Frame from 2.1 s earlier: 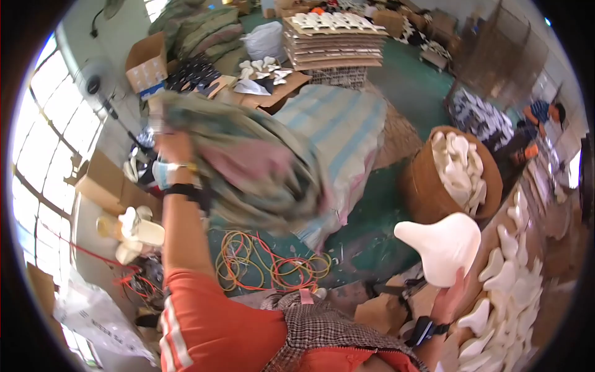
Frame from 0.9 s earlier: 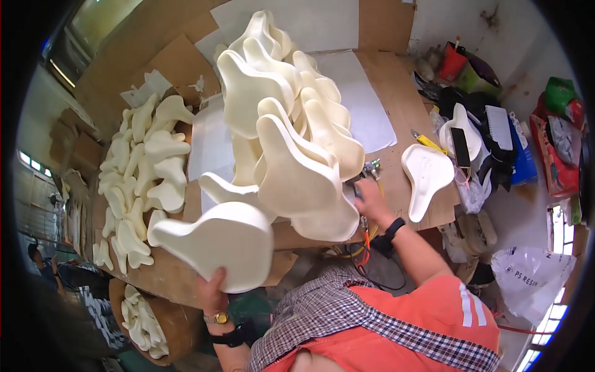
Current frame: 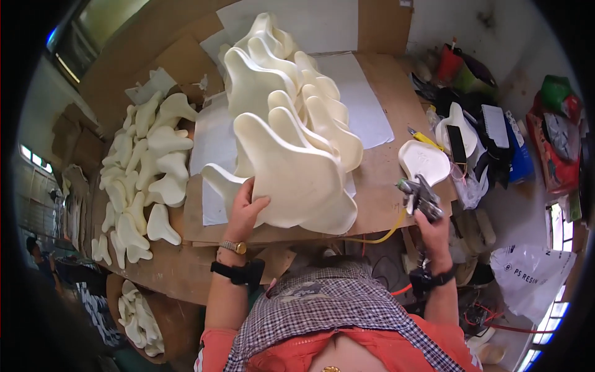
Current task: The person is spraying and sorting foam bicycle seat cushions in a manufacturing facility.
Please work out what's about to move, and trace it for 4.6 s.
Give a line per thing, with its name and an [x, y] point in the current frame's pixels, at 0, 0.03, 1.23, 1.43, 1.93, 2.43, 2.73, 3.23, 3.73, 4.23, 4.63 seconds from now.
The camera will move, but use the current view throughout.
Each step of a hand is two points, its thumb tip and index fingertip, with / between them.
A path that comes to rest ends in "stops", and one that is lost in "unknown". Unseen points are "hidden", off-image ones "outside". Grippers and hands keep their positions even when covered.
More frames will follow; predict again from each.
metal spray gun: [421, 196] [427, 200] [418, 338] [434, 337] [422, 326] [435, 301] [429, 297] [337, 265] [317, 255] [309, 266] [285, 286]
foam seat cushion: [288, 177] [290, 174] [300, 169] [256, 164] [230, 181] [309, 188] [114, 150] [253, 185] [124, 202] hidden hidden
foam seat cushion: [302, 173] [302, 173] [302, 173] [302, 173] [302, 173] [264, 175] [245, 177] [203, 207] [181, 225] stops
foam seat cushion: [226, 186] [226, 186] [226, 186] [226, 186] [226, 186] [226, 186] [226, 186] [226, 186] [226, 186] [210, 198] [186, 212]
left hand: [266, 198]/[264, 177] [269, 196]/[266, 176] [276, 192]/[267, 165] [237, 191]/[231, 169] [216, 207]/[217, 193] [271, 187]/[273, 177] [140, 161]/[146, 152] [238, 198]/[237, 193] [141, 211]/[143, 218] [232, 210]/[232, 212] [214, 216]/[209, 213]
right hand: [417, 214]/[422, 197] [423, 220]/[429, 199] [401, 364]/[428, 314] [411, 367]/[443, 315] [409, 349]/[435, 305] [416, 329]/[443, 278] [413, 324]/[436, 270] [329, 283]/[328, 249] [314, 273]/[314, 240] [302, 283]/[307, 251] [281, 307]/[275, 268]

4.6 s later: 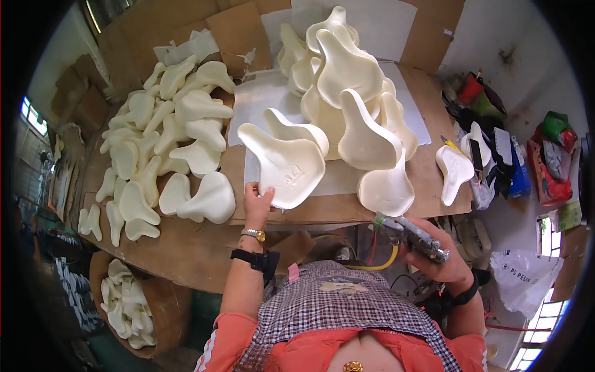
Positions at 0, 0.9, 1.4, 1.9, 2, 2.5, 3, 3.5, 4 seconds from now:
metal spray gun: [415, 237] [432, 212] [421, 177] [447, 216] [458, 224] [472, 235] [496, 190] [504, 212] [482, 205]
foam seat cushion: [365, 138] [365, 138] [365, 138] [365, 138] [363, 139] [352, 133] [297, 120] [356, 88] [335, 70]
foam seat cushion: [347, 73] [347, 73] [347, 73] [347, 73] [347, 73] [347, 73] [347, 73] [355, 76] [364, 79]
foam seat cushion: [288, 167] [146, 167] hidden hidden hidden hidden hidden hidden hidden
foam seat cushion: [302, 133] [293, 137] [277, 151] [140, 119] hidden hidden hidden hidden hidden
left hand: [271, 188]/[263, 185] [285, 160]/[285, 162] [266, 176]/[253, 181] [295, 144]/[292, 136] [334, 150]/[327, 139] [332, 143]/[325, 141] [276, 132]/[272, 128] [332, 89]/[325, 88] [312, 78]/[320, 78]
right hand: [407, 261]/[404, 223] [426, 236]/[428, 198] [415, 208]/[411, 167] [442, 237]/[445, 201] [452, 245]/[456, 209] [466, 260]/[469, 222] [485, 214]/[490, 173] [497, 233]/[502, 197] [479, 222]/[482, 186]

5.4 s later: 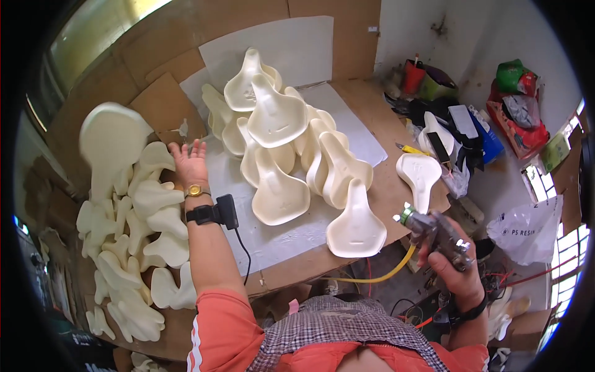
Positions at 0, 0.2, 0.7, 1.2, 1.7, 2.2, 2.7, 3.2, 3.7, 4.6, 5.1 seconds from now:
metal spray gun: [437, 236] [454, 211] [433, 240] [424, 259] [428, 264] [416, 241] [421, 252] [447, 275] [467, 292] [467, 264] [462, 248]
foam seat cushion: [356, 226] [356, 226] [356, 226] [356, 226] [356, 226] [356, 226] [356, 226] [355, 228] [345, 213] [359, 184] [233, 109]
foam seat cushion: [279, 193] [279, 193] [279, 193] [276, 197] [277, 195] [95, 207] hidden hidden hidden hidden hidden
foam seat cushion: [276, 116] [276, 116] [238, 89] [95, 206] hidden hidden hidden hidden hidden hidden hidden
foam seat cushion: [345, 166] [345, 166] [345, 166] [345, 166] [345, 166] [345, 166] [345, 166] [345, 166] [345, 166] [297, 125] [256, 93]
left hand: [181, 145]/[188, 141] [237, 136]/[231, 132] [211, 128]/[216, 129] [261, 211]/[254, 205] [258, 214]/[250, 203] [222, 184]/[212, 178] [235, 180]/[228, 177] [325, 235]/[318, 221] [326, 234]/[319, 220] [336, 203]/[335, 192] [224, 156]/[228, 146]
right hand: [431, 264]/[433, 221] [447, 245]/[451, 198] [430, 269]/[429, 229] [418, 285]/[419, 244] [423, 292]/[423, 247] [410, 269]/[411, 223] [416, 274]/[416, 237] [443, 296]/[444, 262] [459, 314]/[463, 280] [464, 278]/[464, 252] [459, 265]/[458, 237]

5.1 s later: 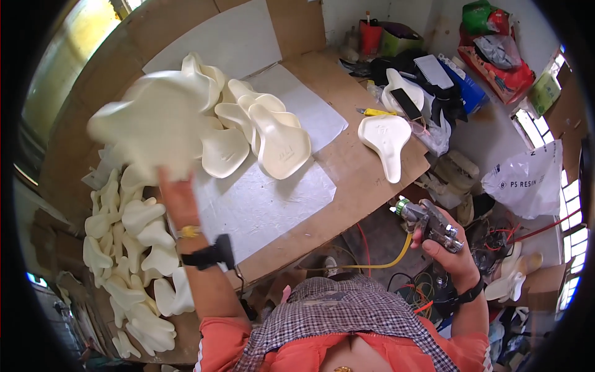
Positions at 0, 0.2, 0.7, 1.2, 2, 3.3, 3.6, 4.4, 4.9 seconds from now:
metal spray gun: [430, 222] [424, 216] [423, 192] [415, 179] [395, 146] [254, 108] [252, 90] [256, 101] [221, 123]
foam seat cushion: [149, 128] [58, 200] hidden hidden hidden hidden hidden hidden hidden
foam seat cushion: [177, 102] [84, 225] hidden hidden hidden hidden hidden hidden hidden
foam seat cushion: [282, 146] [282, 146] [270, 141] [254, 133] [51, 181] hidden hidden hidden hidden
foam seat cushion: hidden hidden hidden [253, 87] [253, 87] [151, 196] [145, 138] [106, 129] [77, 245]
foam seat cushion: [190, 91] [190, 91] [190, 91] [190, 91] [190, 91] [190, 91] [190, 91] [120, 112] hidden
left hand: [162, 169]/[166, 158] [175, 164]/[166, 157] [256, 170]/[246, 164] [241, 161]/[236, 155] [155, 164]/[155, 160] [156, 228]/[156, 225] [144, 164]/[147, 156] [103, 148]/[108, 143] [126, 201]/[130, 206]
right hand: [426, 245]/[424, 207] [422, 235]/[417, 202] [421, 212]/[416, 181] [414, 195]/[407, 170] [394, 162]/[387, 138] [241, 139]/[256, 95] [233, 113]/[266, 76] [244, 117]/[262, 94] [213, 137]/[226, 115]

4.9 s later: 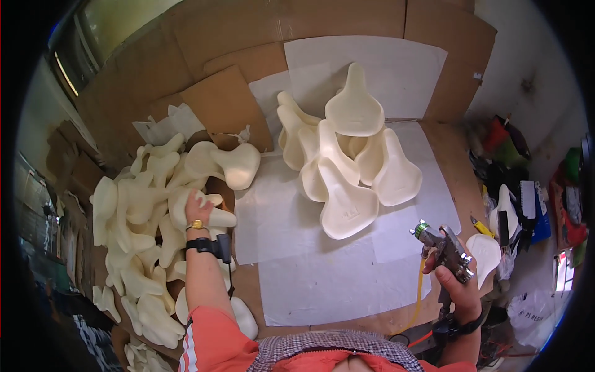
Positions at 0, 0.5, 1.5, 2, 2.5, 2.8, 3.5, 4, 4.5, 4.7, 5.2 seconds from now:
metal spray gun: [444, 249] [440, 274] [427, 318] [440, 343] [487, 316] [497, 312] [508, 252] [474, 252] [485, 263] [469, 290] [498, 298]
foam seat cushion: [232, 166] [243, 163] [308, 253] [310, 256] [287, 237] [360, 213] [146, 145] hidden hidden hidden hidden
foam seat cushion: [354, 107] [354, 107] [354, 107] [354, 107] [354, 107] [354, 107] [354, 107] [356, 111] [262, 105] [265, 142] hidden
left hand: [194, 188]/[194, 191] [237, 173]/[240, 181] [288, 259]/[286, 250] [293, 270]/[282, 249] [276, 257]/[268, 240] [334, 224]/[333, 209] [194, 172]/[185, 168] [332, 108]/[328, 101] [221, 122]/[215, 118] [228, 149]/[224, 143] [310, 170]/[296, 156]

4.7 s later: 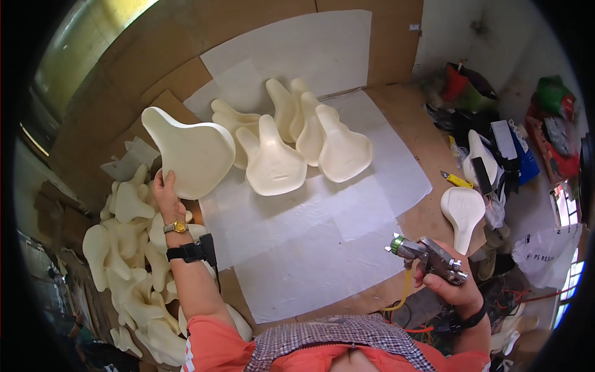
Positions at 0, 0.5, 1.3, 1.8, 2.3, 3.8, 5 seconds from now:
metal spray gun: [430, 258] [476, 259] [428, 262] [443, 264] [437, 262] [434, 226] [451, 183]
foam seat cushion: [274, 164] [282, 170] [312, 162] [326, 142] [359, 158] hidden hidden
foam seat cushion: hidden hidden hidden hidden [271, 162] [262, 166] [283, 185]
left hand: [172, 169]/[169, 165] [257, 167]/[242, 157] [278, 174]/[278, 169] [282, 155]/[282, 150] [334, 165]/[326, 154] [255, 179]/[252, 173] [267, 194]/[260, 187]
right hand: [431, 277]/[429, 236] [469, 278]/[472, 245] [417, 278]/[422, 251] [433, 278]/[441, 254] [427, 278]/[433, 253] [433, 243]/[435, 212] [443, 204]/[445, 172]

